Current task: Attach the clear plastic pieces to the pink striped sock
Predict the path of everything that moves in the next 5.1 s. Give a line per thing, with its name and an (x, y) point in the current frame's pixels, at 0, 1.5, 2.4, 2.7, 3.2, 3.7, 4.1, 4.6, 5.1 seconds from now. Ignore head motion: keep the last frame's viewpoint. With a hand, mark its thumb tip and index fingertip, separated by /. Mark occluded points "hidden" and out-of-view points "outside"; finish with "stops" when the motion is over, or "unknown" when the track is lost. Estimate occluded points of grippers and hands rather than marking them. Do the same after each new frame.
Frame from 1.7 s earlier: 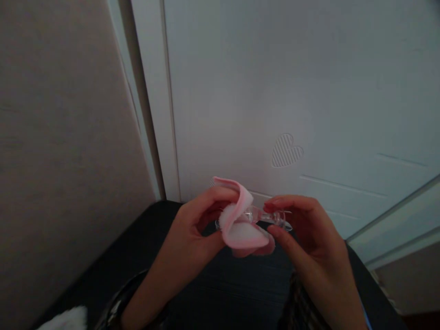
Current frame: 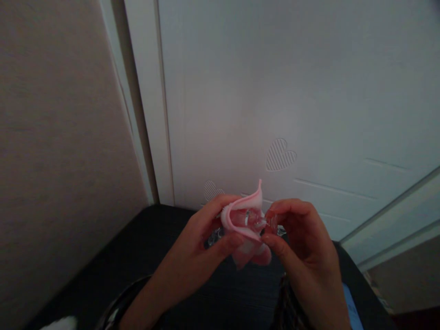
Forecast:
pink and white striped cloth: (246, 231) hidden (244, 244) (230, 260) (231, 263) (238, 245) (248, 253) (221, 265) (219, 268)
small clear stemmed glass: (256, 220) (260, 236) (269, 228) (262, 228) (263, 228) (266, 230) (268, 234) (254, 223) (255, 226)
right hand: (264, 232)/(274, 215) (270, 247)/(278, 225) (280, 221)/(264, 219) (266, 244)/(265, 220) (266, 241)/(265, 224) (265, 234)/(261, 227) (271, 216)/(258, 227) (262, 243)/(265, 213) (265, 239)/(269, 219)

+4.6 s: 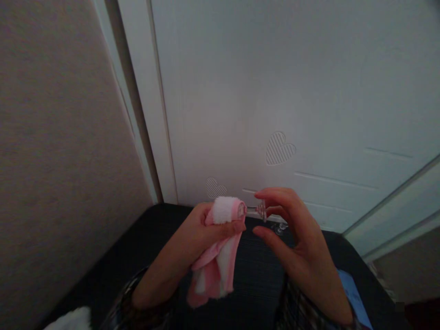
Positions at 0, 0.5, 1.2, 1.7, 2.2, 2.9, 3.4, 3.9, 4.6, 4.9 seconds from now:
pink and white striped cloth: (220, 249) (218, 252) (218, 254) (220, 251) (223, 250) (225, 238) (230, 241) (229, 231) (221, 240) (223, 244)
small clear stemmed glass: (250, 211) (251, 214) (251, 216) (252, 215) (255, 218) (254, 215) (259, 213) (260, 211) (253, 221) (254, 224)
left hand: (249, 225)/(236, 228) (249, 227)/(236, 232) (249, 235)/(236, 234) (248, 230)/(241, 230) (247, 235)/(242, 231) (247, 234)/(238, 227) (245, 227)/(243, 207) (236, 210)/(242, 203) (230, 216)/(229, 211) (231, 222)/(230, 215)
right hand: (258, 229)/(259, 200) (261, 225)/(264, 206) (264, 225)/(260, 206) (254, 228)/(259, 194) (259, 224)/(262, 220) (263, 225)/(261, 206) (272, 220)/(273, 201) (272, 220)/(274, 201) (269, 226)/(269, 207) (268, 229)/(267, 210)

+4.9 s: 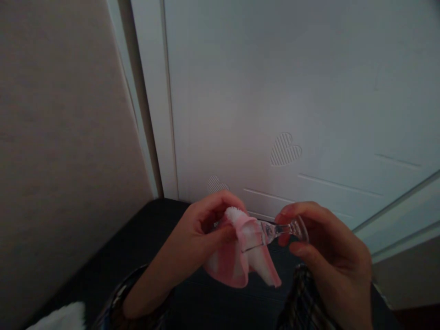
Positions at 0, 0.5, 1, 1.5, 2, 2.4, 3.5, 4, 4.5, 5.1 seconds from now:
pink and white striped cloth: (236, 250) (235, 255) (230, 240) (237, 235) (246, 244) (240, 255) (247, 239) (235, 244) (230, 240) (239, 239)
small clear stemmed glass: (271, 232) (272, 234) (280, 222) (278, 208) (275, 202) (265, 215) (273, 211) (267, 216) (265, 217) (263, 213)
left hand: (244, 227)/(243, 220) (247, 225)/(240, 227) (232, 206)/(232, 206) (241, 205)/(241, 204) (229, 199)/(233, 199) (244, 217)/(240, 193) (243, 208)/(249, 190) (239, 210)/(239, 202) (233, 206)/(235, 199) (238, 209)/(236, 197)
right hand: (284, 238)/(286, 219) (289, 237)/(290, 216) (294, 233)/(302, 212) (286, 226)/(293, 209) (282, 222)/(286, 205) (273, 232)/(276, 216) (277, 226)/(283, 217) (277, 233)/(284, 218) (275, 233)/(282, 215) (272, 233)/(278, 215)

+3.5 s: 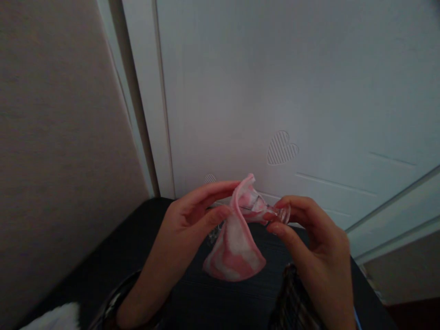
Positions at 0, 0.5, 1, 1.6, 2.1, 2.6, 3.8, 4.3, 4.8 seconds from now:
pink and white striped cloth: (236, 237) (223, 242) (218, 238) (227, 237) (222, 237) (221, 239) (229, 229) (219, 240) (214, 233)
small clear stemmed glass: (264, 208) (258, 213) (255, 215) (253, 211) (254, 213) (253, 219) (258, 213) (253, 214) (250, 211)
left hand: (232, 205)/(239, 187) (229, 208)/(229, 198) (223, 203)/(225, 195) (227, 206)/(226, 193) (234, 223)/(236, 196) (231, 228)/(240, 203) (233, 213)/(239, 193) (230, 213)/(223, 187) (228, 206)/(231, 191)
right hand: (268, 224)/(274, 214) (267, 231)/(274, 215) (265, 231)/(272, 212) (263, 230)/(268, 212) (266, 229)/(267, 207) (267, 233)/(269, 210) (264, 233)/(277, 211) (259, 234)/(265, 213) (247, 233)/(253, 222)

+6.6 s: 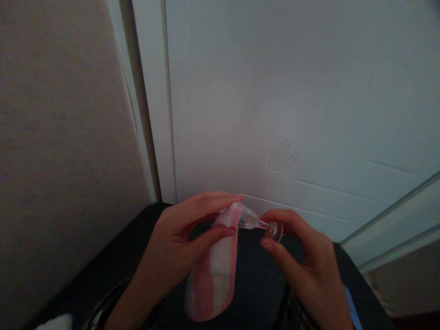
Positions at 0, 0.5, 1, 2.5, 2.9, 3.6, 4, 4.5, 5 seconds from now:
pink and white striped cloth: (214, 264) (235, 231) (230, 244) (230, 233) (230, 236) (235, 247) (237, 256) (236, 247) (229, 246)
small clear stemmed glass: (256, 222) (264, 218) (259, 220) (260, 217) (292, 251) (259, 227) (267, 222) (259, 224) (255, 231)
left hand: (232, 227)/(240, 202) (231, 227)/(245, 193) (235, 225)/(243, 196) (228, 204)/(230, 185) (233, 207)/(237, 194) (240, 219)/(243, 197) (241, 218)/(241, 200) (239, 216)/(242, 202) (238, 215)/(235, 203)
right hand: (261, 239)/(261, 227) (266, 237)/(269, 219) (260, 239)/(258, 214) (258, 234)/(256, 234) (288, 253)/(277, 267) (266, 233)/(264, 247) (274, 234)/(270, 246) (266, 234)/(266, 246) (262, 234)/(261, 246)

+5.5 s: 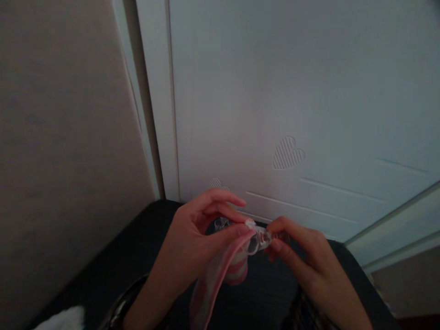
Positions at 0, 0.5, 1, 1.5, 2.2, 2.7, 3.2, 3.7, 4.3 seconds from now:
small clear stemmed glass: (262, 239) (267, 253) (262, 224) stops
left hand: (250, 224)/(245, 204) (251, 237)/(253, 215) (239, 217)/(234, 204) (242, 220)/(235, 213) (239, 217)/(229, 209) (238, 216)/(227, 210) (239, 217)/(226, 213) (240, 215)/(228, 206) (238, 214)/(227, 204)
right hand: (269, 237)/(269, 252) (271, 249)/(281, 277) (274, 231)/(277, 210) (282, 221)/(268, 225) (286, 218)/(272, 244) (276, 239)/(276, 221) (280, 223)/(274, 204) (278, 232)/(276, 241) (271, 239)/(276, 207)

